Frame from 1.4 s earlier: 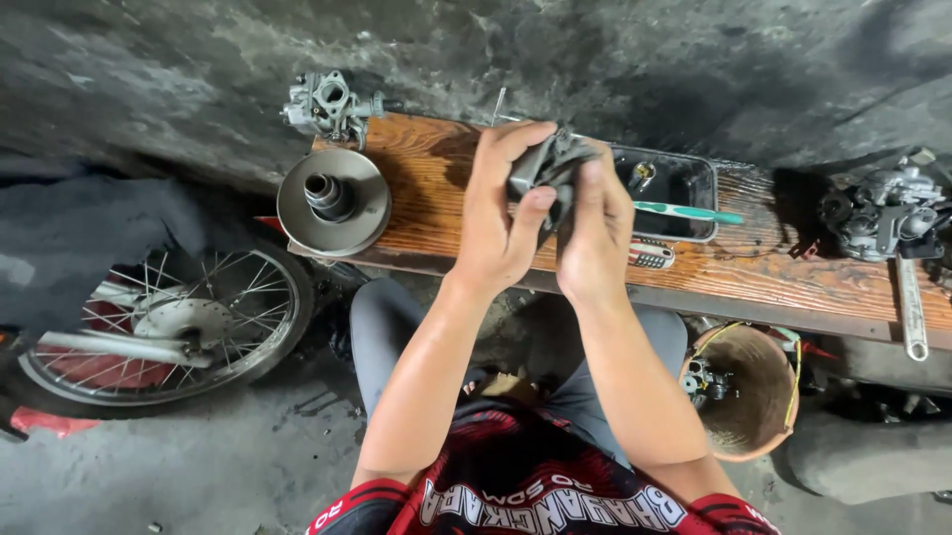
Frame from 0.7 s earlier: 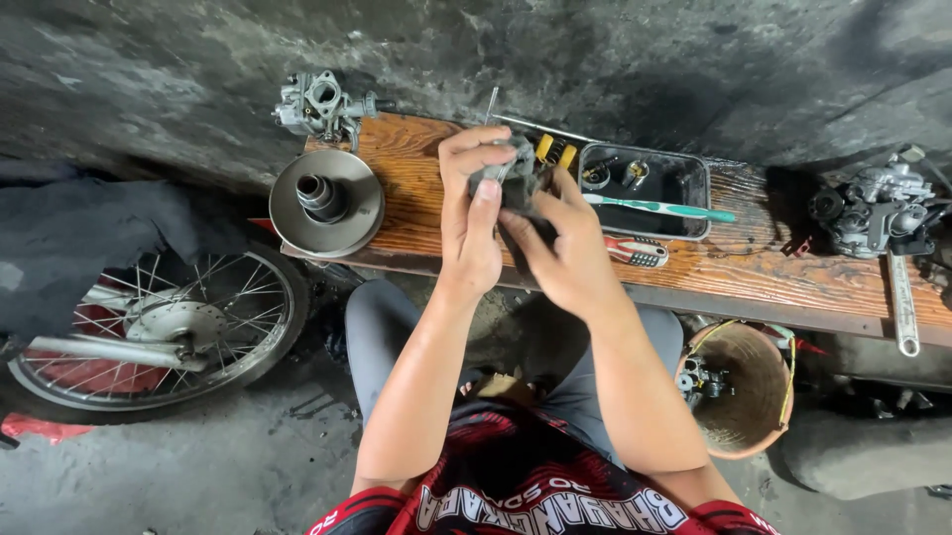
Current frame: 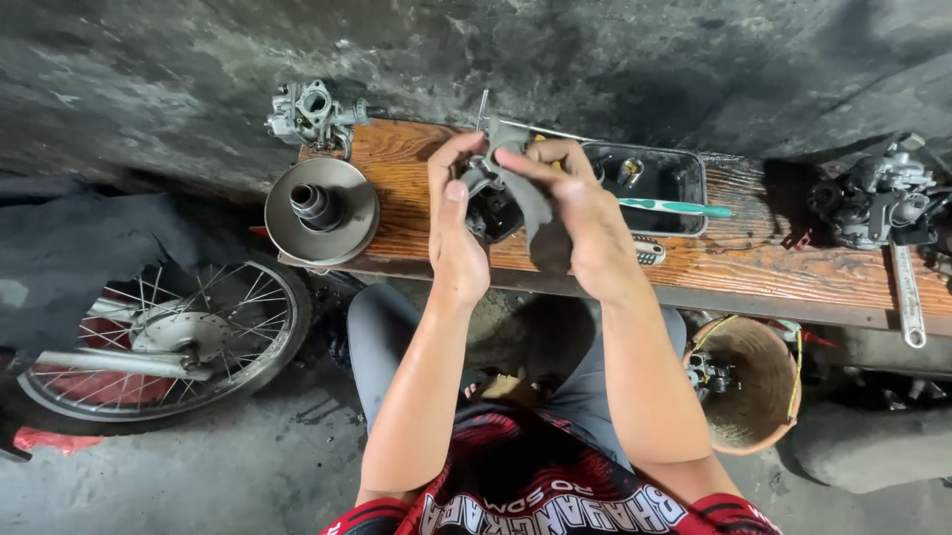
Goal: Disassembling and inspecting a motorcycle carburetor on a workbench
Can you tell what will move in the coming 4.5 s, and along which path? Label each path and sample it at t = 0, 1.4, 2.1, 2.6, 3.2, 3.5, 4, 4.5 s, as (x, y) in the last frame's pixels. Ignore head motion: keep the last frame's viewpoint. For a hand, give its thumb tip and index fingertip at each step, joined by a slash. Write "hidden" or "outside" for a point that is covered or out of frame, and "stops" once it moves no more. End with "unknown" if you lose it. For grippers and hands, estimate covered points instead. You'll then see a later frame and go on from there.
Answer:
gray metal carburetor float bowl: (489, 204) (490, 198) (496, 200) (501, 218) (522, 193) (610, 180) (597, 187) (596, 184)
gray cleaning rag: (537, 201) (541, 184) (537, 186) (556, 200) (534, 230) (562, 224) (559, 210) (538, 216)
left hand: (452, 182)/(473, 135) (468, 191)/(492, 163) (485, 192)/(509, 174) (473, 193)/(505, 134) (497, 196)/(502, 181) (551, 228)/(559, 191) (567, 228)/(588, 185) (555, 218)/(533, 195)
right hand: (560, 176)/(506, 150) (529, 181)/(537, 176) (522, 198)/(526, 174) (554, 191)/(554, 176) (518, 224)/(523, 143) (665, 160)/(598, 152) (647, 160)/(597, 159) (649, 164)/(594, 120)

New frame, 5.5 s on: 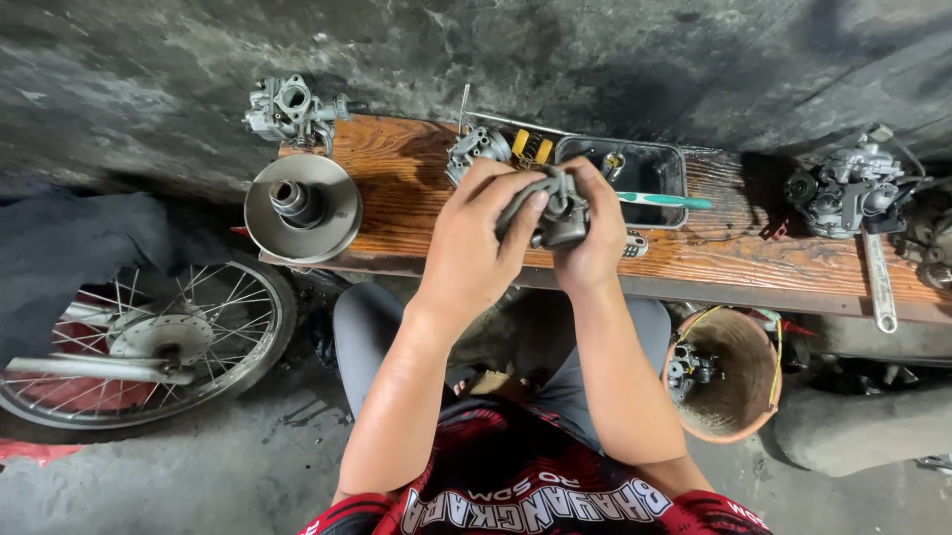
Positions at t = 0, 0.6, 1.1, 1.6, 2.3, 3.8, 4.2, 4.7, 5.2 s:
gray metal carburetor float bowl: (562, 217) (556, 198) (554, 186) (545, 190) (523, 196) (442, 189) (436, 183) (463, 170) (486, 193)
gray cleaning rag: (525, 205) (505, 210) (519, 226) (515, 221) (487, 211) (404, 199) (404, 197) (428, 204) (459, 212)
left hand: (542, 195)/(549, 180) (518, 193)/(526, 176) (543, 214)/(556, 199) (533, 217)/(536, 205) (521, 223)/(508, 172) (438, 203)/(417, 161) (454, 210)/(414, 173) (448, 201)/(442, 167) (484, 211)/(483, 191)
right hand: (587, 174)/(555, 184) (592, 159)/(543, 167) (590, 154)/(539, 158) (581, 163)/(532, 165) (549, 165)/(508, 171) (474, 161)/(435, 154) (470, 155)/(432, 152) (485, 153)/(482, 129) (507, 174)/(477, 158)

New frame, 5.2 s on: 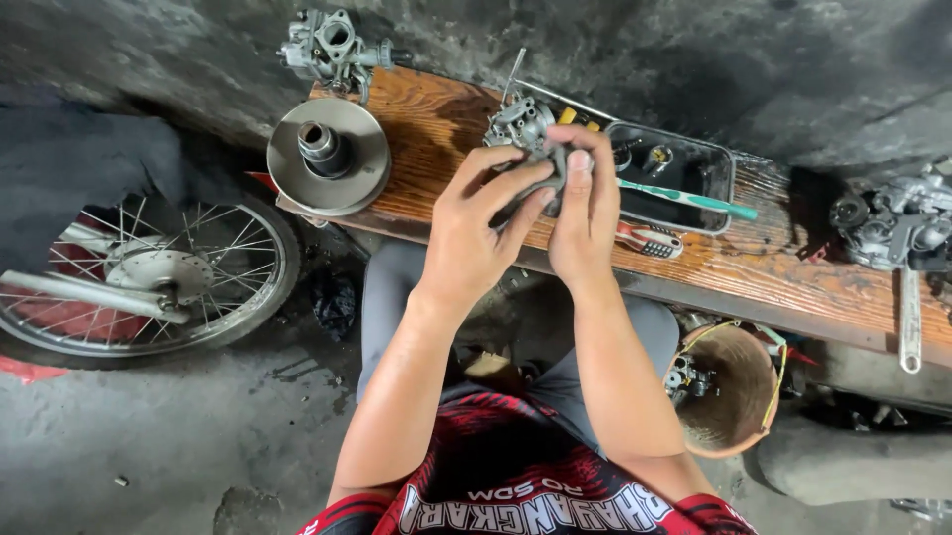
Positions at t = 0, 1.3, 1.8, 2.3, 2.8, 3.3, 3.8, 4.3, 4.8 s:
gray metal carburetor float bowl: (552, 172) (579, 197) (518, 183) (460, 179) (330, 184) (329, 186) (281, 32) (306, 54) (462, 141)
gray cleaning rag: (524, 189) (516, 195) (540, 222) (517, 213) (500, 168) (431, 110) (314, 14) (362, 57) (362, 57)
left hand: (550, 191)/(555, 170) (484, 136)/(467, 122) (526, 188)/(515, 137) (403, 166)/(454, 133) (273, 195)/(302, 169) (282, 197)/(310, 159) (234, 35)/(265, 15) (268, 51)/(275, 22) (447, 132)/(457, 114)
right hand: (581, 156)/(548, 134) (627, 163)/(571, 145) (564, 177)/(536, 134) (484, 201)/(488, 176) (537, 170)/(523, 181) (449, 93)/(444, 84) (319, 22)/outside (402, 107)/(388, 78) (597, 252)/(592, 263)

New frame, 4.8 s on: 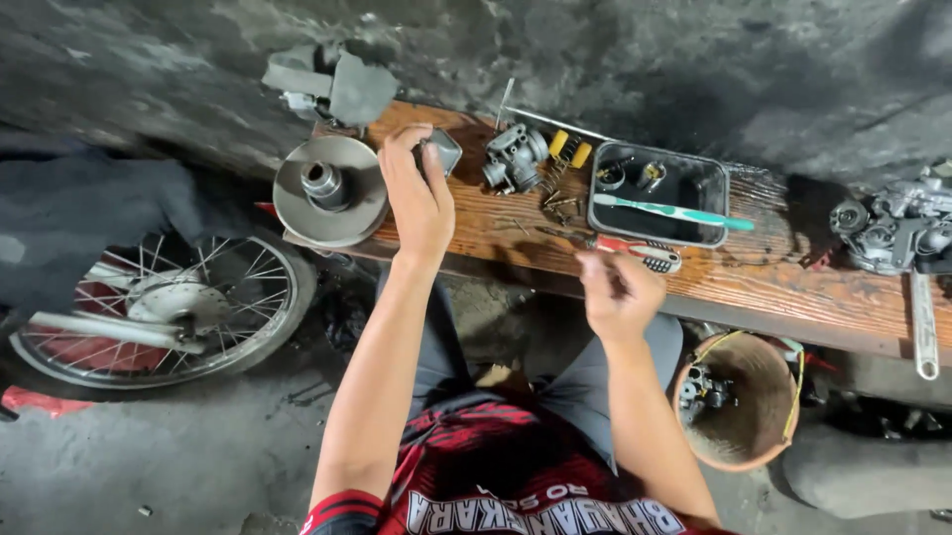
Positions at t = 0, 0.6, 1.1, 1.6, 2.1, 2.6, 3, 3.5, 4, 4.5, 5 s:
gray metal carburetor float bowl: (439, 153) (470, 153) (466, 144) stops
gray cleaning rag: (336, 83) (336, 83) (336, 83) (336, 83) (336, 83) (336, 83) (336, 83) (336, 83) (336, 83) (336, 83) (372, 65)
small brass jet tube: hidden hidden hidden hidden hidden hidden hidden hidden (640, 228) (579, 187) (572, 178)
left hand: (426, 146)/(434, 128) (449, 158)/(450, 155) (468, 165)/(465, 149) (549, 187)/(549, 191) (564, 208)/(564, 213) (584, 187)/(582, 190) (560, 198)/(558, 206) (598, 191)/(601, 188) (628, 222)/(636, 223) (470, 103)/(428, 50) (346, 55)/(346, 43)
right hand: (582, 253)/(579, 265) (673, 272)/(649, 285) (674, 266)/(650, 279) (659, 267)/(641, 286) (657, 265)/(641, 286) (651, 260)/(638, 282) (654, 260)/(638, 282) (651, 259)/(637, 266) (645, 237)/(643, 226) (598, 200)/(599, 181) (587, 194)/(590, 179)

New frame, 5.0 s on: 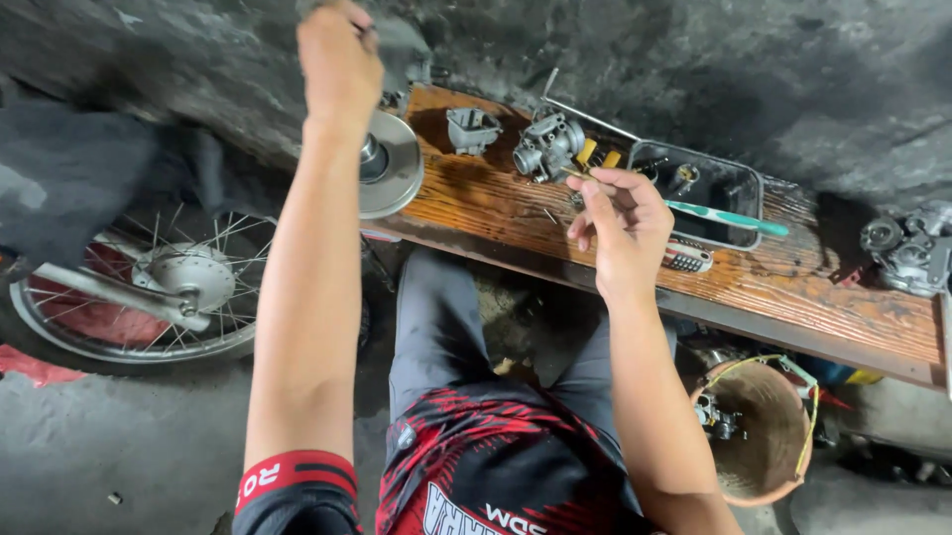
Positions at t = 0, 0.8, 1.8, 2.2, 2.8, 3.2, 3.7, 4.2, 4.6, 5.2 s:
gray cleaning rag: (390, 52) (700, 255) (689, 261) (696, 264) (719, 267) (717, 263) (724, 251) (710, 257) (698, 236) (657, 209)
small brass jet tube: (579, 174) hidden hidden (734, 225) (730, 229) (728, 233) (725, 237) (715, 234) (708, 232) (621, 187)
left hand: (365, 39)/(366, 27) (689, 229)/(712, 199) (733, 226)/(740, 213) (722, 218)/(725, 209) (716, 241)/(713, 247) (720, 232)/(684, 273) (708, 222)/(689, 275) (690, 220)/(665, 289) (690, 222)/(703, 242) (662, 221)/(665, 241)
right hand: (592, 190)/(596, 177) (697, 222)/(700, 234) (736, 227)/(730, 222) (695, 242)/(708, 243) (737, 254)/(738, 235) (731, 249)/(733, 236) (760, 241)/(746, 213) (728, 236)/(688, 242) (750, 236)/(724, 190) (657, 231)/(654, 206)

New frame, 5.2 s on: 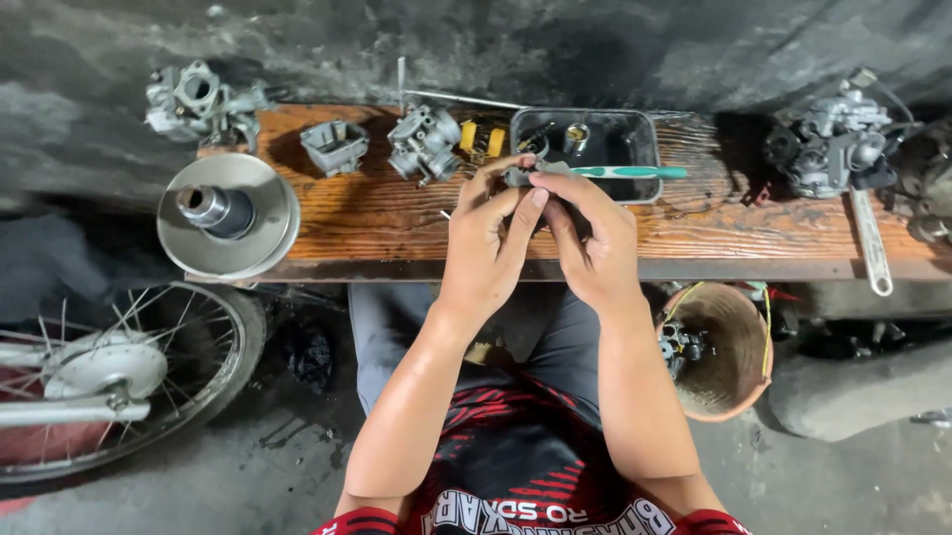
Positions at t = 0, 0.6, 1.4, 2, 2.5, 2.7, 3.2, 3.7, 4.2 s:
gray cleaning rag: (535, 178) (307, 156) (184, 96) stops
small brass jet tube: (486, 170) (366, 147) (440, 214) (470, 233) (468, 237) (466, 234) (462, 230) (459, 203) (446, 203)
silver carburetor body: (424, 143) (424, 143) (424, 143) (438, 139) (433, 137) (436, 174) (423, 176) (438, 187) (437, 185)
left hand: (538, 193)/(552, 210) (330, 175)/(329, 167) (239, 104)/(192, 76) (435, 167)/(406, 132) (432, 178)/(423, 170) (431, 200)/(412, 195) (420, 198)/(411, 170) (399, 208)/(415, 178) (407, 206)/(402, 165)
right hand: (543, 202)/(531, 177) (387, 141)/(372, 153) (457, 225)/(456, 208) (484, 245)/(486, 233) (485, 247)/(486, 235) (483, 242)/(479, 230) (477, 232)/(468, 220) (472, 213)/(471, 198) (458, 211)/(456, 201)

